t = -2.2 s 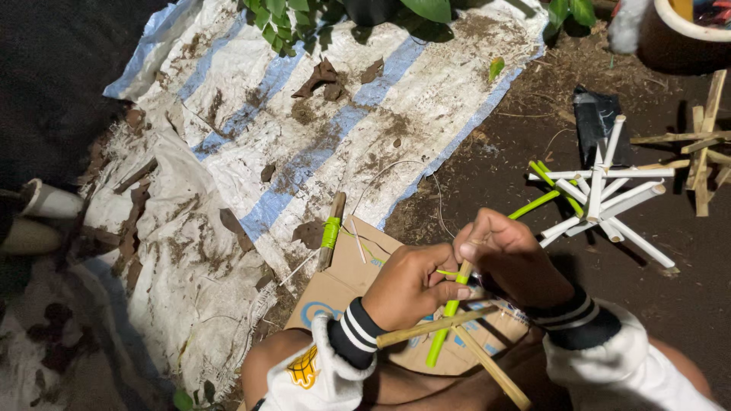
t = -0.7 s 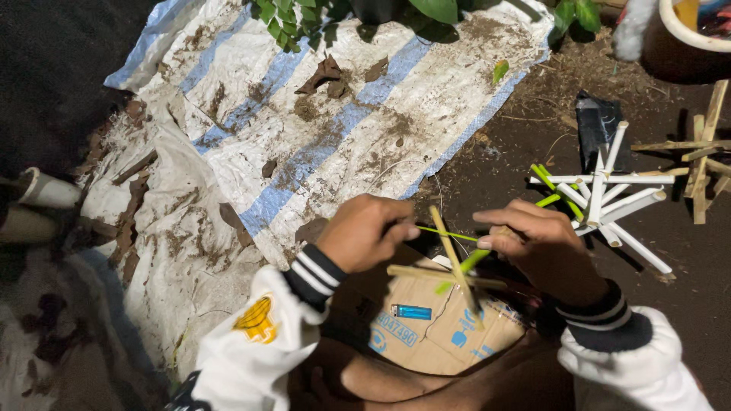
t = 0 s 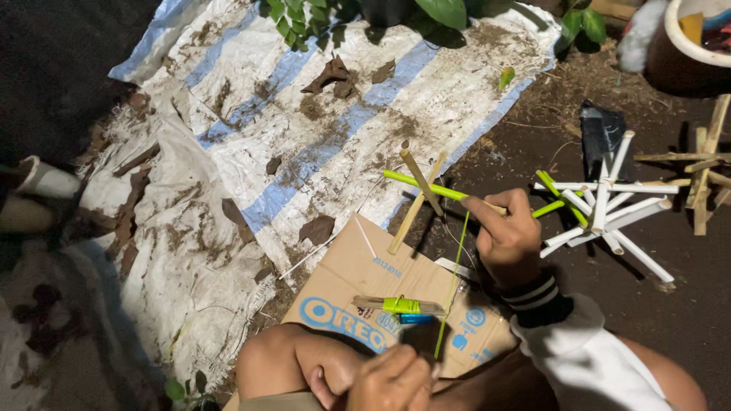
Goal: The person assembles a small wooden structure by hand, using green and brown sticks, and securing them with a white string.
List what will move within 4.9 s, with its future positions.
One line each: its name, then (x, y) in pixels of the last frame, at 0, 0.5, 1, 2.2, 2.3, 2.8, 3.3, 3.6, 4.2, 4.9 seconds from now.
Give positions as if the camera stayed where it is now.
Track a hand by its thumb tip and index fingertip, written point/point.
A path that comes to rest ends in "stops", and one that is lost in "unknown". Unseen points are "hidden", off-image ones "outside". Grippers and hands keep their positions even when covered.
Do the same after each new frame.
wooden stick cross with one green-wrapped stick: (428, 188) (409, 194) (401, 194) (404, 184) (407, 181) (412, 173) (408, 175) (409, 175) (386, 186) (390, 183)
thin green ribbon strand: (452, 285) (469, 238) hidden (442, 231) (442, 231) (410, 244) (409, 246) (407, 247) (408, 241) (408, 248)
left hand: (431, 373)/(417, 378) (443, 253)/(447, 232) (456, 225)/(453, 216) (433, 234)/(434, 219) (434, 235)/(431, 217) (440, 227)/(441, 210) (439, 228)/(440, 212) (436, 232)/(434, 216) (431, 221)/(430, 219) (434, 228)/(436, 221)
right hand: (491, 215)/(469, 199) (485, 215)/(472, 214) (471, 222)/(464, 214) (448, 238)/(447, 213) (446, 236)/(455, 217) (452, 234)/(451, 221) (454, 229)/(445, 221) (453, 227)/(441, 226) (445, 239)/(449, 218) (453, 239)/(455, 227)

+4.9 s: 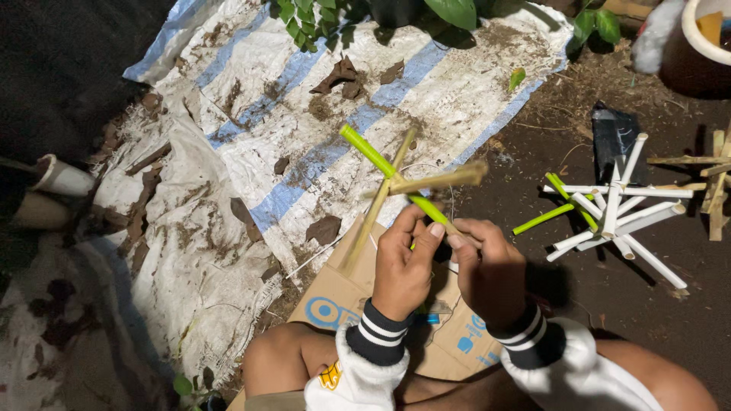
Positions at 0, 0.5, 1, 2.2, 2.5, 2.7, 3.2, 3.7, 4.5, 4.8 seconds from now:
wooden stick cross with one green-wrapped stick: (395, 180) (406, 184) (389, 185) (389, 185) (386, 189) (396, 189) (386, 188) (385, 189) (471, 199) (459, 170)
thin green ribbon strand: (412, 245) hidden hidden hidden hidden hidden hidden hidden (433, 238) (449, 234)
left hand: (439, 226)/(441, 219) (440, 232)/(446, 223) (435, 222)/(439, 216) (430, 235)/(436, 220) (427, 240)/(420, 209) (436, 238)/(439, 234) (433, 237)/(437, 222) (431, 242)/(436, 229) (435, 251)/(448, 227) (440, 247)/(450, 220)
right hand: (458, 237)/(461, 226) (459, 233)/(452, 230) (455, 240)/(455, 226) (454, 242)/(448, 235) (456, 238)/(451, 230) (455, 242)/(447, 245) (449, 243)/(453, 231) (452, 242)/(453, 233) (429, 262)/(438, 248) (459, 251)/(465, 240)

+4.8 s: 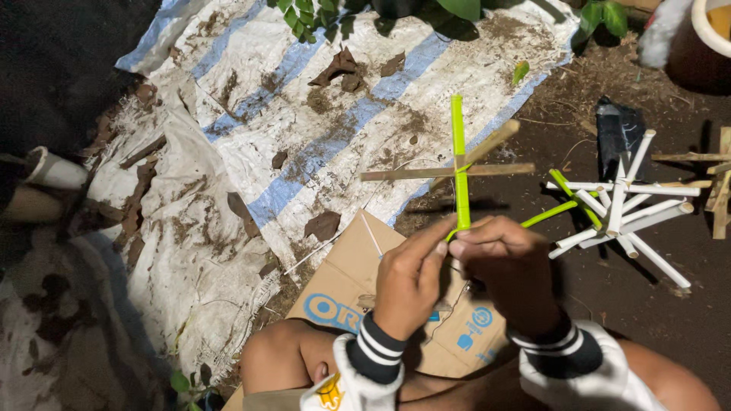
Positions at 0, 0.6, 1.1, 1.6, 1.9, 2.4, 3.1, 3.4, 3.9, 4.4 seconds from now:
wooden stick cross with one green-wrapped stick: (460, 170) (434, 185) (406, 199) (398, 215) (399, 213) (411, 196) (411, 195) (410, 194) (418, 192) (417, 192)
thin green ribbon strand: (450, 235) (444, 247) (439, 257) (436, 267) (435, 267) (434, 258) (430, 299) (433, 290) (442, 283) (438, 294)
left hand: (441, 248)/(451, 221) (454, 255)/(452, 259) (427, 263)/(439, 248) (427, 275)/(436, 256) (423, 277)/(436, 259) (424, 263)/(434, 251) (437, 257)/(441, 244) (436, 254)/(441, 241) (441, 249)/(443, 235) (440, 251)/(445, 235)
right hand: (460, 252)/(466, 241) (451, 272)/(455, 268) (448, 258)/(458, 235) (446, 264)/(450, 251) (448, 260)/(443, 245) (449, 259)/(450, 242) (462, 259)/(450, 245) (458, 260)/(449, 252) (458, 250)/(445, 240) (462, 248)/(455, 241)

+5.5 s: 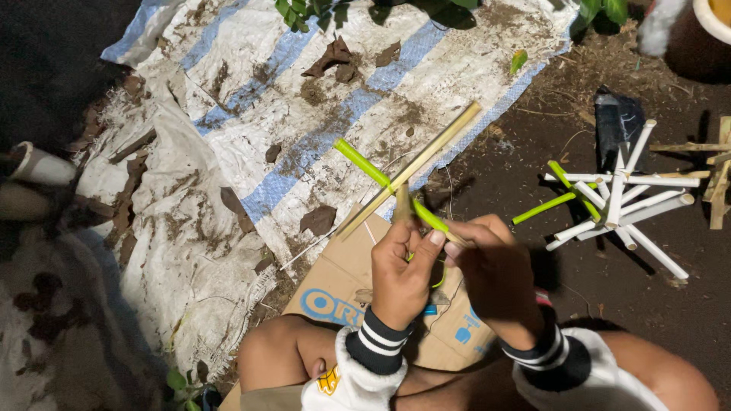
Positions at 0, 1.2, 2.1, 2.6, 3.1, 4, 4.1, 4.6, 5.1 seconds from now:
wooden stick cross with one green-wrapped stick: (397, 191) (388, 204) (384, 189) (380, 203) (380, 216) (380, 205) (384, 197) (379, 207) (374, 199)
thin green ribbon strand: (440, 277) (428, 297) (438, 288) (429, 303) (436, 301) (440, 301) (441, 298) (430, 295) hidden
left hand: (438, 232)/(432, 242) (436, 256)/(439, 243) (434, 240)/(439, 229) (436, 255)/(445, 245) (441, 257)/(441, 237) (440, 237)/(446, 238) (439, 241)/(445, 232) (435, 256)/(442, 244) (434, 238)/(435, 244)
right hand: (453, 243)/(447, 225) (454, 248)/(448, 246) (450, 253)/(445, 241) (461, 253)/(452, 249) (464, 242)/(460, 237) (454, 248)/(449, 234) (455, 250)/(448, 234) (455, 250)/(454, 241) (441, 267)/(439, 247)

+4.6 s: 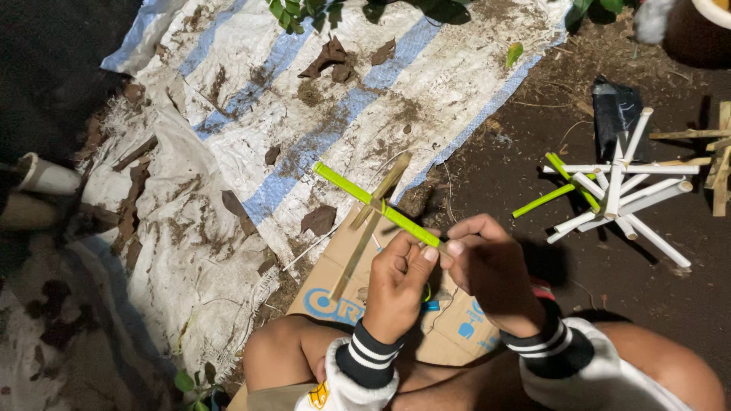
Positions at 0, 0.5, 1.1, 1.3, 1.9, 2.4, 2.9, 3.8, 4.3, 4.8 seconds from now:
wooden stick cross with one green-wrapped stick: (376, 204) (370, 196) (373, 197) (376, 205) (369, 191) (387, 187) (369, 203) (385, 196) (382, 200) (377, 189)
left hand: (432, 252)/(439, 240) (431, 234)/(433, 240) (430, 243)/(438, 240) (432, 252)/(439, 241) (426, 228)/(433, 238) (441, 240)/(449, 233) (433, 248)/(444, 250) (432, 259)/(446, 249) (438, 259)/(449, 246) (434, 235)/(441, 235)
right hand: (453, 246)/(452, 236) (439, 263)/(437, 243) (455, 246)/(456, 240) (457, 244)/(453, 240) (440, 261)/(444, 243) (455, 253)/(447, 251) (453, 250)/(447, 242) (455, 259)/(443, 247) (466, 247)/(434, 242) (444, 257)/(446, 246)

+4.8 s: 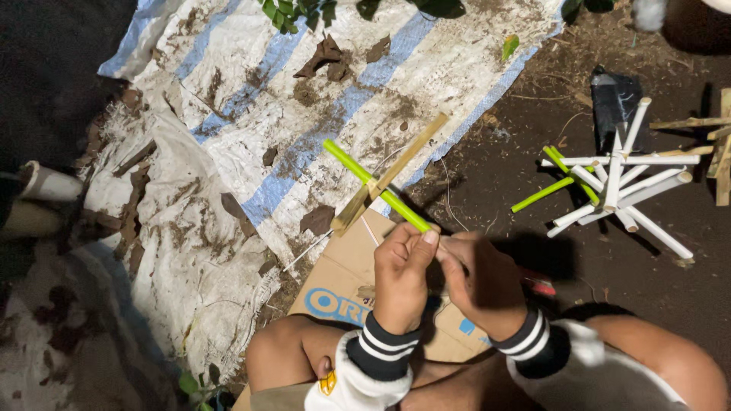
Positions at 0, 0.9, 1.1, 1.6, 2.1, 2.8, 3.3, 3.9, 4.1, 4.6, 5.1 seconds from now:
wooden stick cross with one green-wrapped stick: (375, 187) (387, 180) (393, 182) (382, 191) (378, 193) (381, 190) (378, 204) (378, 189) (385, 187) (382, 188) (382, 193)
left hand: (433, 232)/(440, 233) (434, 248)/(443, 247) (436, 253)/(448, 249) (434, 251)/(442, 252) (434, 249)/(443, 249) (433, 259)/(446, 260) (437, 260)/(449, 255) (433, 250)/(445, 241) (438, 253)/(450, 241) (436, 256)/(439, 263) (438, 259)/(449, 255)
right hand: (443, 255)/(445, 243) (452, 264)/(451, 256) (454, 260)/(452, 260) (457, 251)/(447, 254) (447, 264)/(451, 247) (458, 262)/(459, 255) (469, 247)/(457, 251) (452, 264)/(445, 250) (455, 265)/(445, 259) (457, 265)/(453, 260) (461, 255)/(463, 251)

